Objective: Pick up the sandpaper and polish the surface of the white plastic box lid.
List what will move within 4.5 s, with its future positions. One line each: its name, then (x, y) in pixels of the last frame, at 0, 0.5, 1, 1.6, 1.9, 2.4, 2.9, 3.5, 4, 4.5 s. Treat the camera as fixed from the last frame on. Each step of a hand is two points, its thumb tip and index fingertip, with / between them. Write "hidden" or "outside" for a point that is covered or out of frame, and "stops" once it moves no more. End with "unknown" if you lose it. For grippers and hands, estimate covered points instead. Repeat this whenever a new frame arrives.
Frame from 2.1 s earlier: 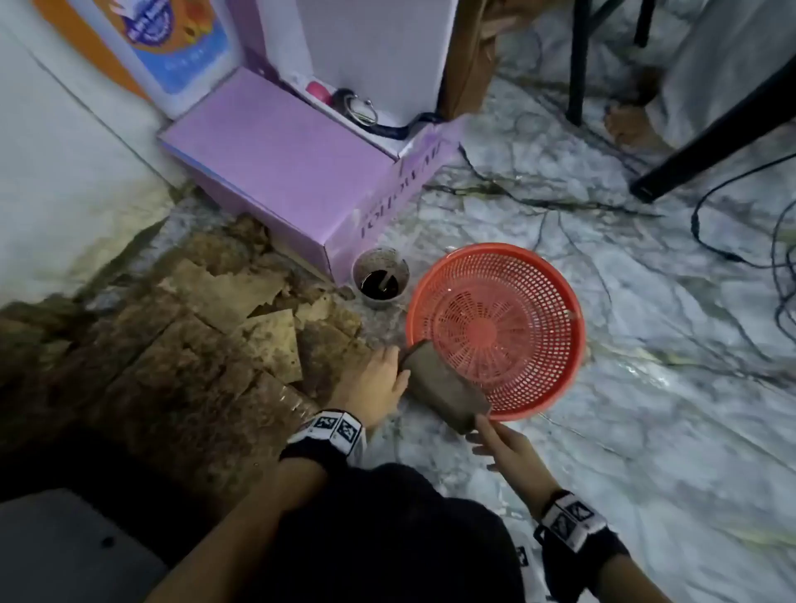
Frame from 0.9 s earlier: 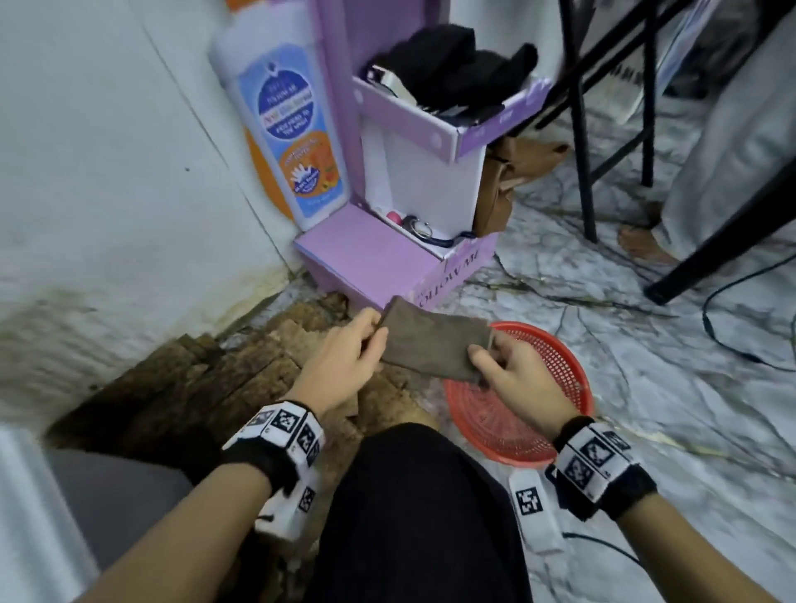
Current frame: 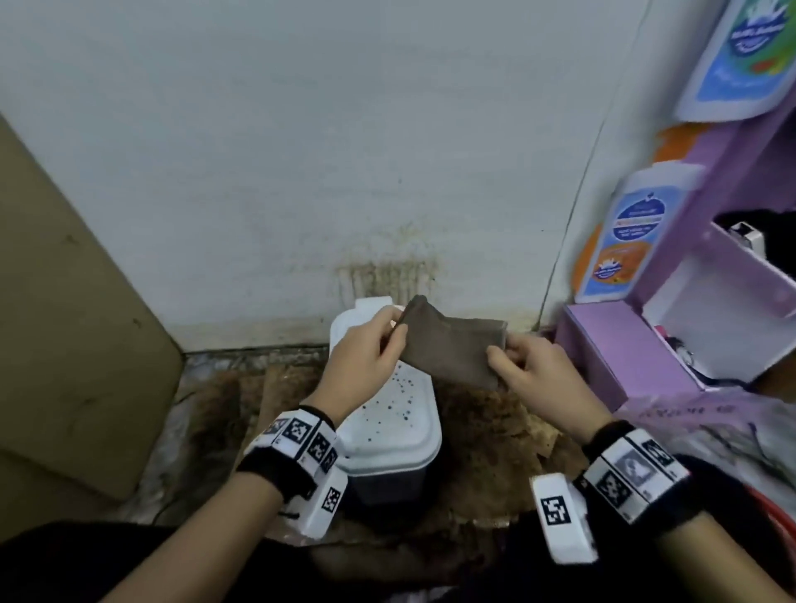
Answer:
brown folded sandpaper: (451, 346) (411, 392) (404, 388) (399, 380) (398, 374) (402, 400) (397, 362) (395, 378) (398, 383) (400, 389)
left hand: (406, 326)/(409, 335) (394, 349)/(398, 347) (386, 348)/(382, 336) (371, 422)/(322, 369) (385, 456)/(322, 375) stops
right hand: (489, 348)/(477, 353) (418, 428)/(428, 451) (397, 393)/(410, 412) (387, 387)/(393, 349) (390, 380)/(396, 343) (394, 411)/(399, 372) (391, 370)/(396, 335) (391, 384)/(397, 346) (394, 393)/(397, 356) (392, 396)/(401, 355)

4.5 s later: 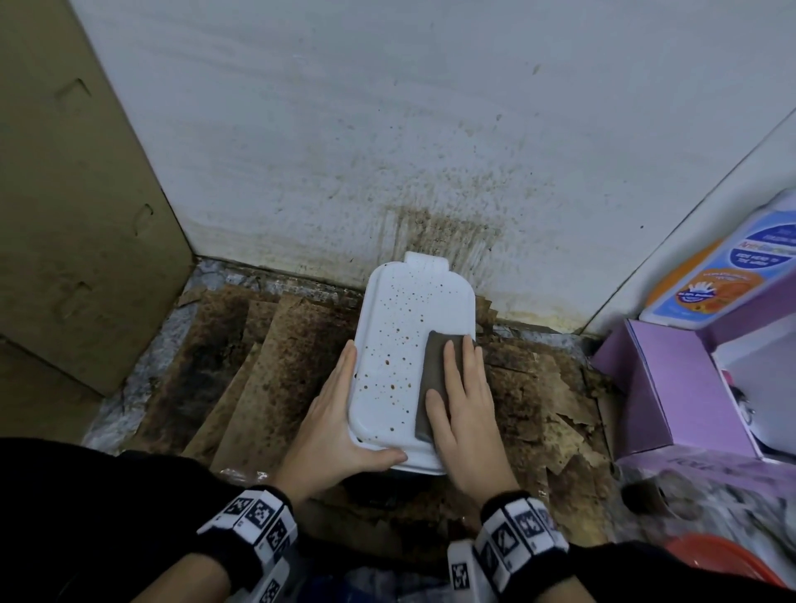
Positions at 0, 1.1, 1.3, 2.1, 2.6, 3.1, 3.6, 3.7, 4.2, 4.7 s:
brown folded sandpaper: (443, 383) (449, 379) (452, 357) (447, 387) (446, 296) (449, 336) (454, 312) (449, 293) (450, 309) (447, 378)
right hand: (432, 390)/(453, 342) (441, 381)/(456, 336) (442, 357)/(457, 315) (438, 392)/(455, 344) (437, 290)/(446, 278) (434, 340)/(446, 299) (436, 314)/(443, 278) (434, 291)/(441, 261) (431, 312)/(435, 274) (425, 387)/(434, 336)

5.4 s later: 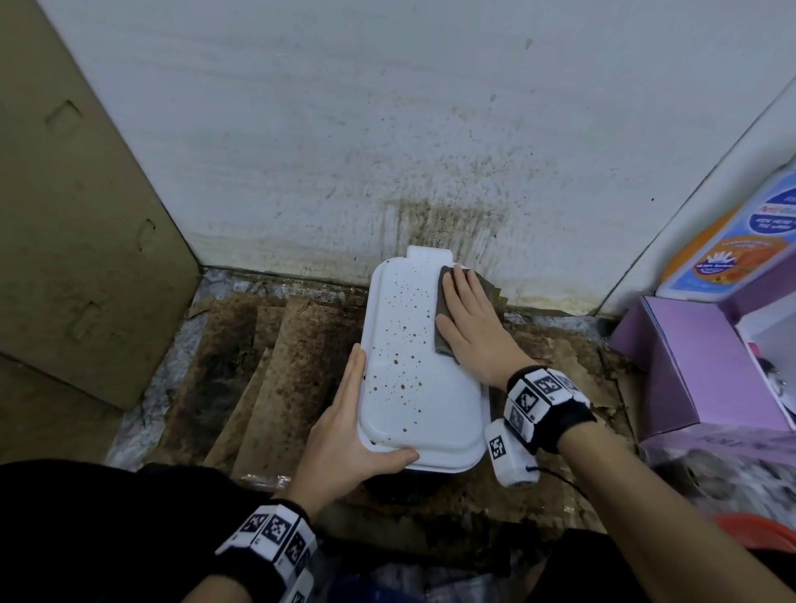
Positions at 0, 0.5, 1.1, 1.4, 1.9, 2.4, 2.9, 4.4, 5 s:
brown folded sandpaper: (463, 310) (461, 398) (464, 301) (459, 329) (462, 405) (458, 403) (401, 396) (398, 398) (408, 332)
left hand: (416, 455)/(361, 344) (419, 454)/(359, 346) (420, 451)/(361, 343) (419, 454)/(360, 345) (419, 456)/(357, 346) (415, 475)/(360, 346) (392, 430)/(356, 350) (422, 406)/(382, 347) (424, 338)/(397, 290)
right hand: (440, 316)/(450, 276) (442, 405)/(449, 354) (444, 304)/(450, 266) (441, 335)/(452, 292) (447, 416)/(454, 363) (432, 414)/(434, 364) (347, 405)/(362, 353) (458, 392)/(463, 350) (456, 391)/(463, 347)

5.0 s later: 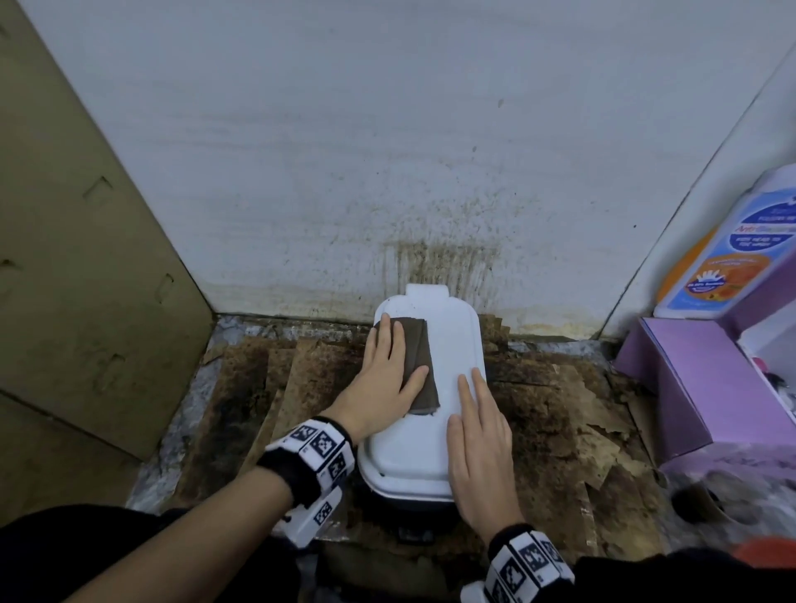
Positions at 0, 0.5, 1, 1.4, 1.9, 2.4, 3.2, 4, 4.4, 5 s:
brown folded sandpaper: (409, 364) (405, 349) (405, 428) (400, 433) (392, 428) (396, 427) (389, 417) (395, 414) (401, 370) (410, 311)
left hand: (425, 369)/(397, 325) (421, 355)/(394, 312) (422, 439)/(386, 381) (404, 486)/(399, 390) (385, 477)/(401, 398) (394, 484)/(404, 397) (375, 463)/(403, 383) (415, 436)/(403, 377) (423, 384)/(405, 336) (422, 319)/(407, 283)

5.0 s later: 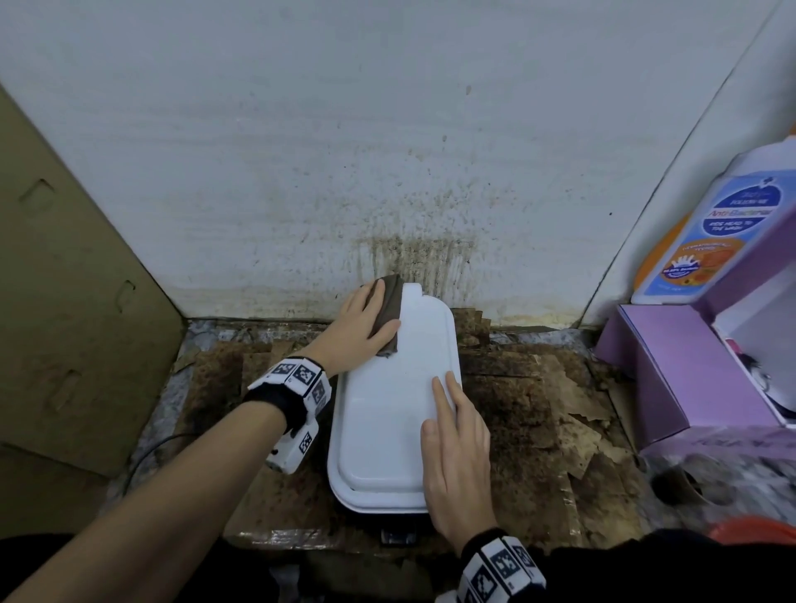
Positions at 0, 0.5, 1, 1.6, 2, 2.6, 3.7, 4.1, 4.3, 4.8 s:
brown folded sandpaper: (383, 313) (373, 374) (386, 322) (396, 312) (379, 375) (372, 444) (373, 418) (373, 447) stops
left hand: (396, 322)/(380, 284) (397, 389)/(379, 337) (410, 329)/(392, 295) (412, 320)/(405, 284) (402, 390)/(386, 340) (399, 472)/(372, 406) (399, 438)/(371, 378) (405, 471)/(369, 402) (408, 472)/(369, 409) (412, 468)/(369, 408)

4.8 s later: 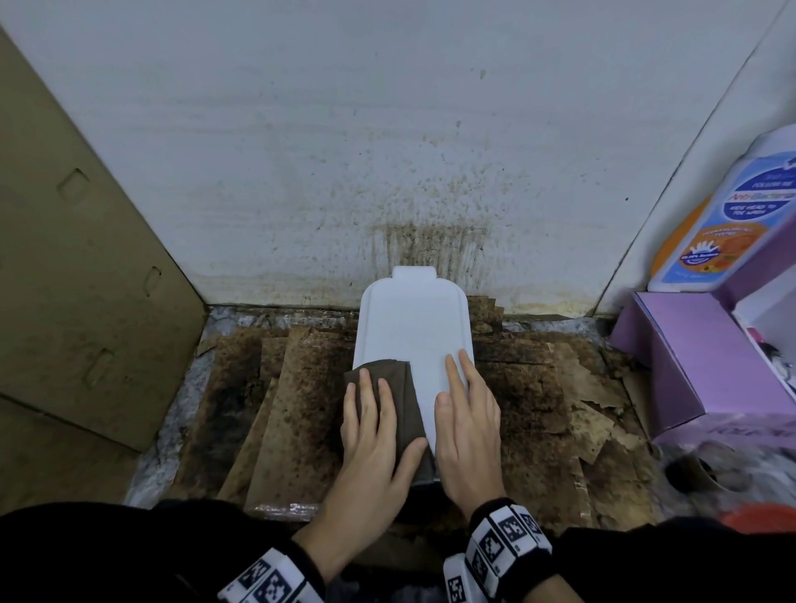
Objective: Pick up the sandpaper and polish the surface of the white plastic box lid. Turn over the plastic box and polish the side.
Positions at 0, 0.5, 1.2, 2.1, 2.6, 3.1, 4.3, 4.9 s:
brown folded sandpaper: (388, 419) (392, 379) (437, 393) (432, 387) (443, 394) (465, 400) (376, 390) (414, 411)
white plastic box with lid: (412, 378) (413, 379) (411, 382) (411, 382) (411, 381) (407, 383) (345, 379) (342, 370)
left hand: (424, 436)/(383, 380) (423, 389)/(395, 350) (441, 398)/(435, 356) (395, 419)/(394, 375) (399, 413)/(388, 374) (389, 416)/(383, 374) (338, 372)/(322, 329) (338, 371)/(320, 328)
right hand: (445, 395)/(449, 356) (446, 395)/(459, 353) (470, 384)/(466, 356) (410, 402)/(423, 363) (446, 406)/(451, 364) (473, 406)/(473, 373) (368, 405)/(376, 370) (409, 422)/(418, 398)

